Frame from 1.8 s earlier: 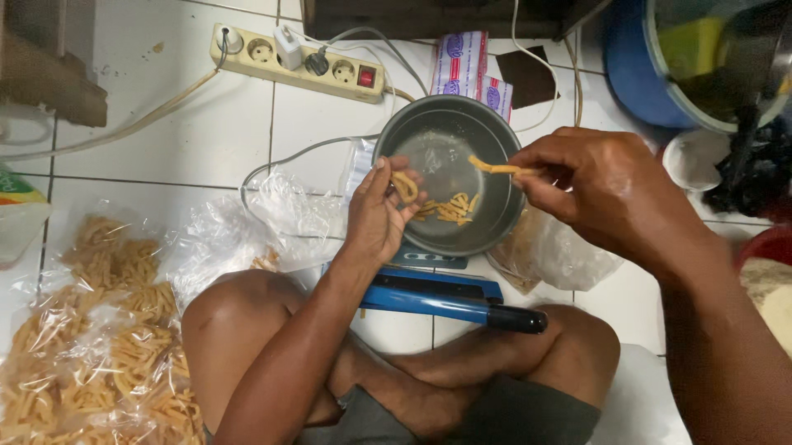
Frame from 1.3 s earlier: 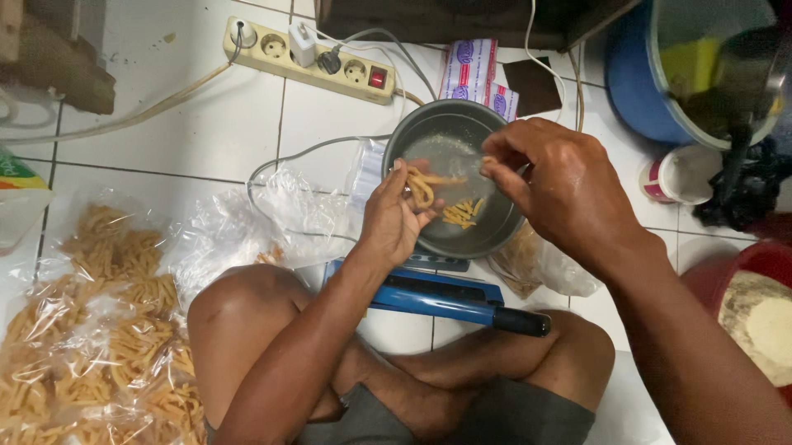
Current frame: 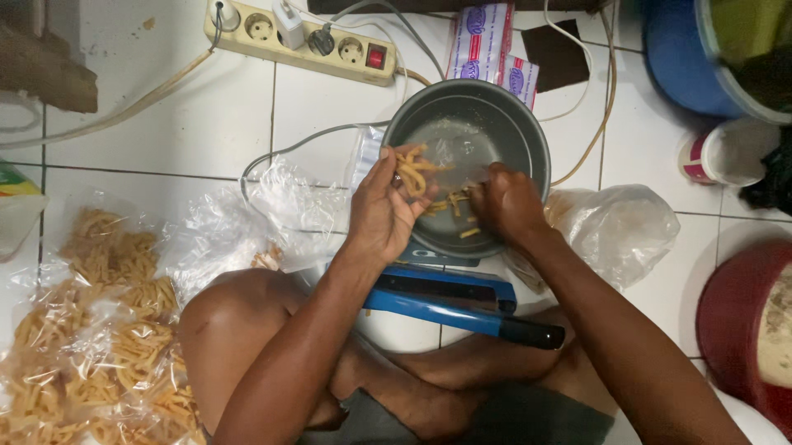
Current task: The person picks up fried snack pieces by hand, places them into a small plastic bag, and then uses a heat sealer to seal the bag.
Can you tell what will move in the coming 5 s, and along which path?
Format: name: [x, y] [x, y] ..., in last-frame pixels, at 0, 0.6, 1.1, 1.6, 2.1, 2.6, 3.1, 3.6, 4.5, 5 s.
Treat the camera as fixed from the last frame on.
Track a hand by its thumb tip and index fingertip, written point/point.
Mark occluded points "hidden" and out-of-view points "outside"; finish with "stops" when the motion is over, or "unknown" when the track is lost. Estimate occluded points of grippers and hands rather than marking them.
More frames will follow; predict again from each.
small clear plastic bag of fried snacks: [433, 163] [438, 168] [436, 166] [423, 150] [422, 154] [431, 155] [440, 163] [437, 162] [438, 163] [427, 155]
pinch of fried snack sticks: [465, 198] [486, 160] [430, 170] hidden hidden hidden hidden hidden hidden hidden
right hand: [474, 188]/[482, 189] [485, 178]/[484, 146] [489, 173]/[479, 158] [464, 197]/[462, 166] [448, 207]/[460, 179] [461, 195]/[471, 199] [523, 154]/[521, 167] [545, 146]/[543, 152] [488, 146]/[496, 136] [494, 172]/[501, 167]

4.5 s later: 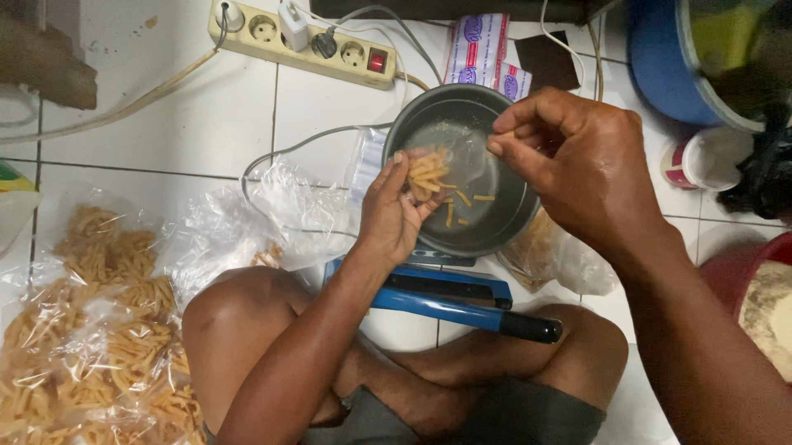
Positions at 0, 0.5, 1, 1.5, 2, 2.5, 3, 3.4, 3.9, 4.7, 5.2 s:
small clear plastic bag of fried snacks: [438, 163] [426, 156] [419, 155] [428, 160] [436, 167] [441, 169] [430, 158] [434, 162] [442, 170] [442, 172] [427, 157]
fried snack stick: hidden hidden hidden [489, 139] [487, 152] [499, 163] [446, 154] [453, 157] [461, 164] hidden hidden
pinch of fried snack sticks: [459, 204] [459, 204] [459, 204] [459, 204] [459, 204] [459, 204] [459, 204] [461, 193] [533, 143] [454, 169] hidden
left hand: [403, 155]/[421, 155] [384, 149]/[400, 146] [378, 142]/[394, 142] [390, 150]/[406, 146] [402, 157]/[418, 152] [401, 157]/[418, 154] [388, 151]/[406, 146] [394, 149]/[412, 146] [403, 155]/[421, 150] [405, 156]/[423, 153] [386, 144]/[405, 142]
right hand: [491, 145]/[498, 135] [491, 173]/[496, 169] [426, 186]/[439, 195] [490, 152]/[495, 133] [484, 160]/[491, 143] [521, 177]/[514, 159] [466, 210]/[483, 185] [459, 198]/[479, 193] [528, 144]/[533, 131] [495, 166]/[492, 150] [452, 188]/[460, 195]

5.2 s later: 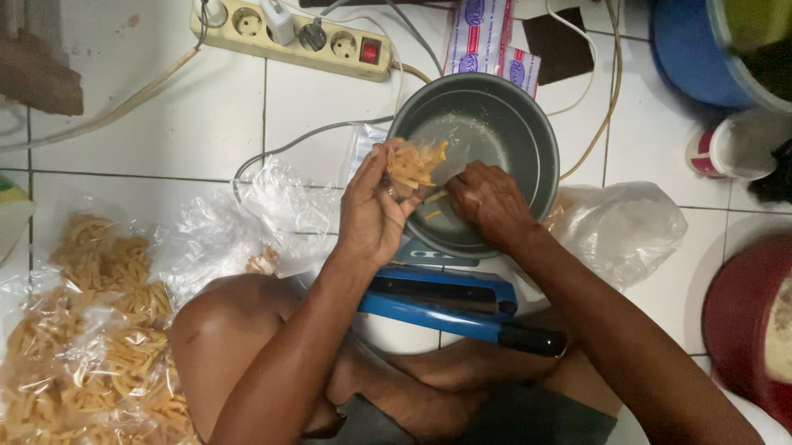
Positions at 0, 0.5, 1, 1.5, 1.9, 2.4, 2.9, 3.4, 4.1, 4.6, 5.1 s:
small clear plastic bag of fried snacks: [422, 158] [432, 167] [436, 177] [432, 173] [421, 162] [422, 164] [427, 164] [426, 166] [463, 267] [520, 406] outside
fried snack stick: [437, 195] [533, 167] [452, 183] [447, 171] hidden hidden hidden hidden hidden hidden hidden
left hand: [377, 146]/[398, 142] [392, 156]/[406, 150] [397, 165]/[415, 159] [392, 160]/[413, 156] [376, 151]/[397, 144] [373, 149]/[400, 145] [375, 149]/[402, 145] [376, 151]/[403, 145] [407, 227]/[428, 217] [439, 353]/[469, 329] outside/[589, 439]
right hand: [453, 187]/[461, 194] [558, 184]/[549, 181] [488, 193]/[499, 199] [491, 157]/[482, 155] [465, 220]/[475, 207] [433, 206]/[452, 215] [454, 189]/[466, 190] [475, 192]/[485, 183] [524, 308]/[500, 283] outside outside

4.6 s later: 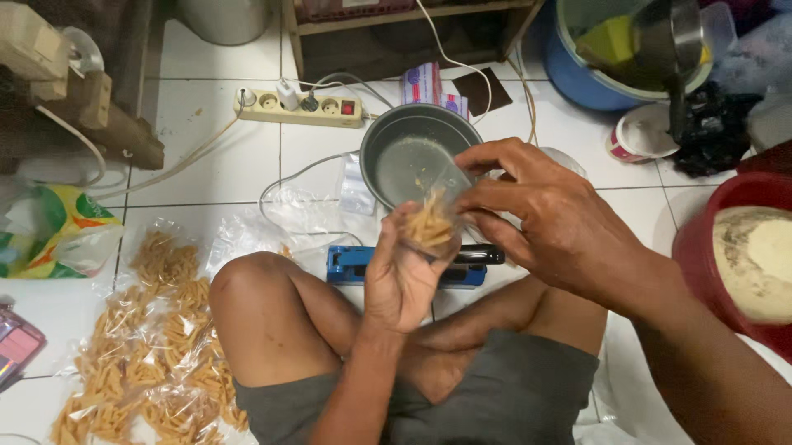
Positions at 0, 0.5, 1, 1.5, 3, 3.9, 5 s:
small clear plastic bag of fried snacks: [433, 222] [459, 254] [440, 253] [450, 245] [466, 243] [453, 275] [419, 283]
left hand: [389, 222]/[408, 208] [485, 278]/[485, 242] [471, 274]/[470, 240] [455, 248]/[460, 227] [450, 234]/[450, 235] [433, 263]/[431, 266] [431, 284]/[426, 288]
right hand: [476, 218]/[461, 211] [508, 245]/[485, 241] [477, 277]/[461, 262] [476, 250]/[463, 240] [469, 223]/[468, 220] [473, 264]/[457, 269] [456, 242]/[461, 238]

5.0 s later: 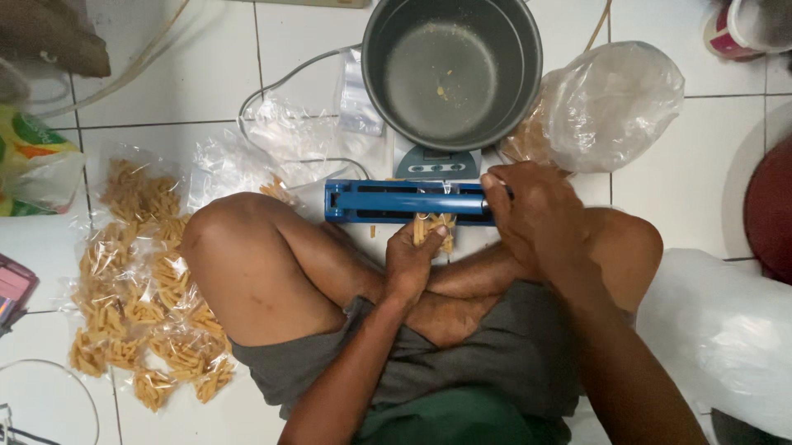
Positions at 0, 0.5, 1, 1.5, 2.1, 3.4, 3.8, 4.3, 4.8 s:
small clear plastic bag of fried snacks: [433, 224] [429, 221] [428, 223] [427, 222] [459, 281] [83, 253] [71, 252] stops
small empty clear plastic bag: hidden hidden hidden hidden hidden hidden hidden [225, 160] [194, 104]
left hand: [446, 225]/[441, 227] [445, 224]/[438, 229] [443, 223]/[437, 229] [444, 226]/[437, 229] [464, 292]/[466, 282] [75, 256]/[83, 259] [166, 222]/[161, 219] [203, 153]/[212, 157] [181, 103]/[190, 105]
right hand: [484, 181]/[491, 174] [468, 170]/[478, 186] [465, 174]/[470, 188] [470, 174]/[471, 178] [588, 203]/[575, 191] [324, 173]/[321, 159] [300, 189]/[296, 165] [304, 167]/[291, 142] [301, 153]/[295, 123]

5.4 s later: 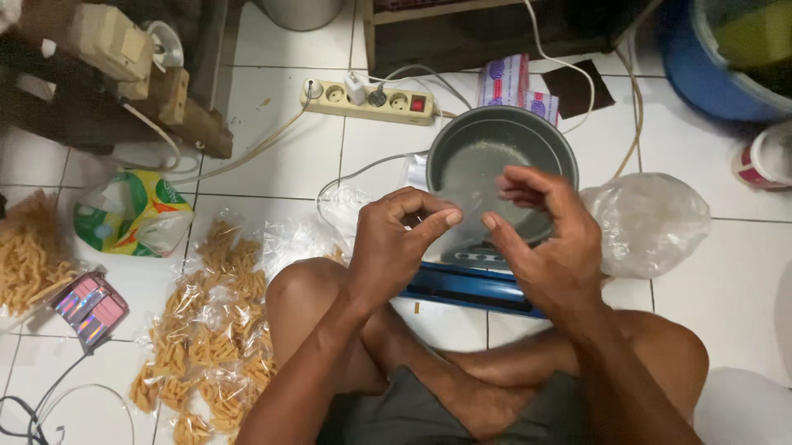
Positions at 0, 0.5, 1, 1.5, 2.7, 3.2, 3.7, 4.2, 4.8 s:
small empty clear plastic bag: [468, 213] [544, 261] [568, 255] [526, 239] [591, 227] [568, 224] [573, 218] [572, 220] [602, 202]
large clear plastic snack supply bag: [643, 225] [643, 225] [643, 225] [643, 225] [596, 246] [588, 247] [590, 251] [585, 257] [621, 243]
left hand: [459, 215]/[455, 209] [535, 254]/[525, 258] [546, 238]/[546, 240] [522, 240]/[528, 200] [602, 244]/[602, 226] [571, 226]/[570, 214] [578, 223]/[575, 215] [577, 227]/[574, 218] [615, 210]/[608, 200]
right hand: [484, 215]/[511, 170] [571, 245]/[575, 234] [593, 270]/[587, 254] [542, 256]/[528, 217] [569, 249]/[562, 248] [545, 246]/[542, 247] [544, 262]/[541, 265] [535, 269]/[533, 272] [591, 247]/[589, 267]

